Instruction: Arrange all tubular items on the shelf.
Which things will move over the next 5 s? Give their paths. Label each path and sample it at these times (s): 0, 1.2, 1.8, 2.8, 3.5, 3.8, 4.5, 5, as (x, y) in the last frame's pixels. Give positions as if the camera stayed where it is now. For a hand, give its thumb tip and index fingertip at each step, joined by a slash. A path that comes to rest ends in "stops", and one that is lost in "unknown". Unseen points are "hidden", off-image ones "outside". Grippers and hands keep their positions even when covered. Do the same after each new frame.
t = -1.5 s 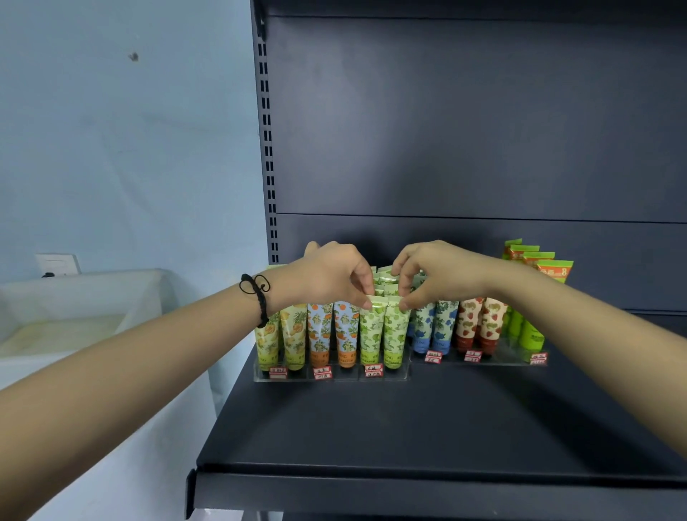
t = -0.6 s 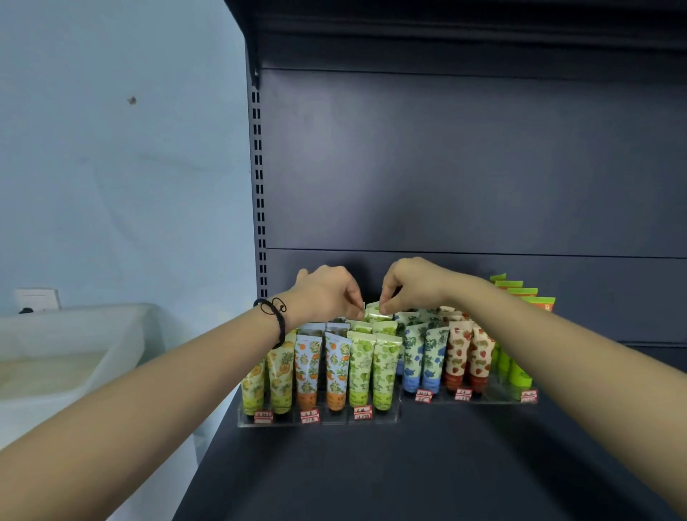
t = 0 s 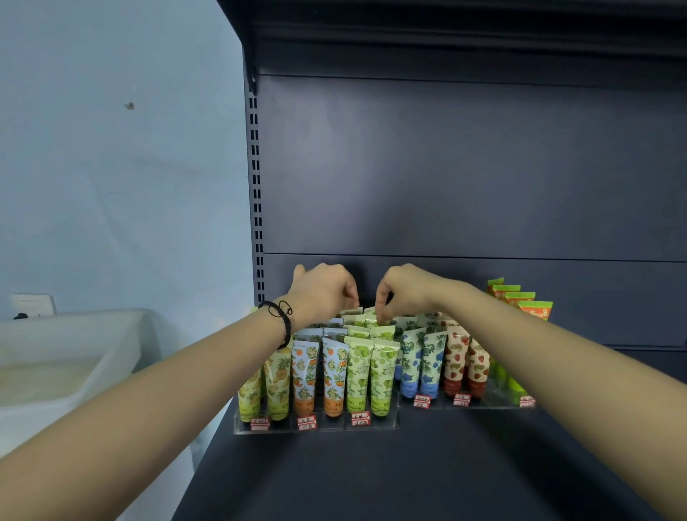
left hand: (356, 294)/(358, 301) (356, 306)/(353, 304) (325, 352)/(326, 339) (368, 306)/(365, 305) (436, 339)/(426, 325) (433, 344)/(430, 322) (429, 341)/(426, 326) (420, 319)/(414, 309)
right hand: (377, 316)/(378, 316) (376, 308)/(376, 308) (339, 347)/(344, 346) (408, 291)/(406, 295) (453, 329)/(448, 327) (449, 338)/(436, 330) (432, 342)/(430, 330) (425, 315)/(426, 312)

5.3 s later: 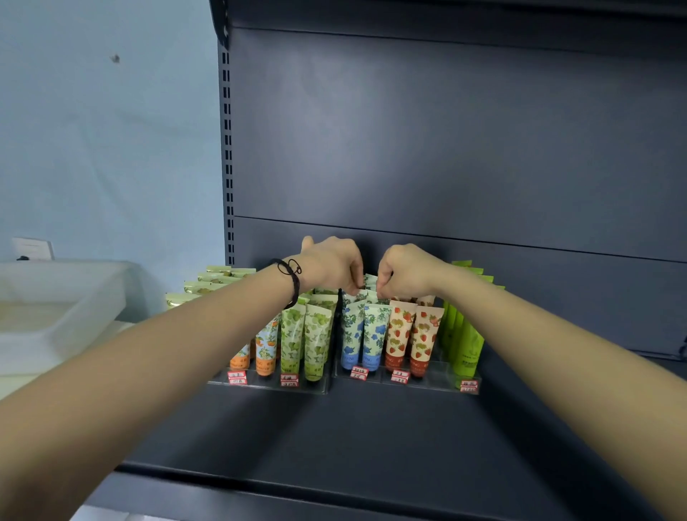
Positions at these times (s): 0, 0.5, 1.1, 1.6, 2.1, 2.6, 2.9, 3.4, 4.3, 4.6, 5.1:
left hand: (361, 288)/(361, 282) (356, 289)/(357, 283) (358, 270)/(357, 266) (359, 278)/(357, 271) (354, 265)/(354, 260) (354, 271)/(356, 269) (373, 261)/(373, 255) (403, 281)/(399, 277) (405, 275)/(400, 267) (409, 276)/(403, 269) (411, 298)/(408, 291)
right hand: (378, 295)/(380, 295) (363, 296)/(358, 296) (355, 285)/(362, 290) (374, 277)/(375, 276) (372, 271)/(374, 267) (377, 281)/(376, 279) (395, 269)/(394, 266) (416, 288)/(420, 284) (425, 296)/(424, 295) (420, 298)/(429, 299) (420, 308)/(429, 304)

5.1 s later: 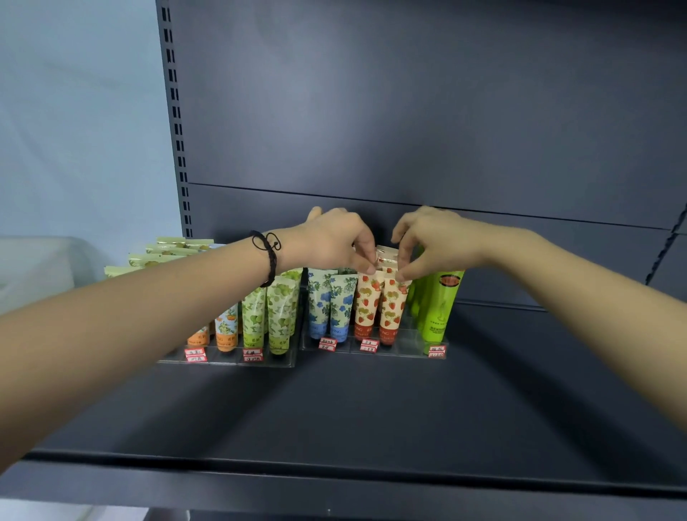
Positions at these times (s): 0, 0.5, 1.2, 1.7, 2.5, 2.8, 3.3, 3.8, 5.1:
left hand: (380, 265)/(377, 258) (347, 295)/(345, 271) (337, 282)/(331, 270) (335, 283)/(328, 270) (348, 241)/(338, 245) (344, 244)/(341, 248) (343, 247)/(344, 252) (329, 251)/(330, 253) (260, 277)/(262, 269)
right hand: (388, 275)/(398, 271) (393, 280)/(397, 275) (339, 277)/(344, 274) (340, 278)/(345, 275) (381, 261)/(392, 253) (389, 262)/(392, 250) (374, 245)/(381, 242) (343, 270)/(345, 263) (276, 285)/(284, 282)

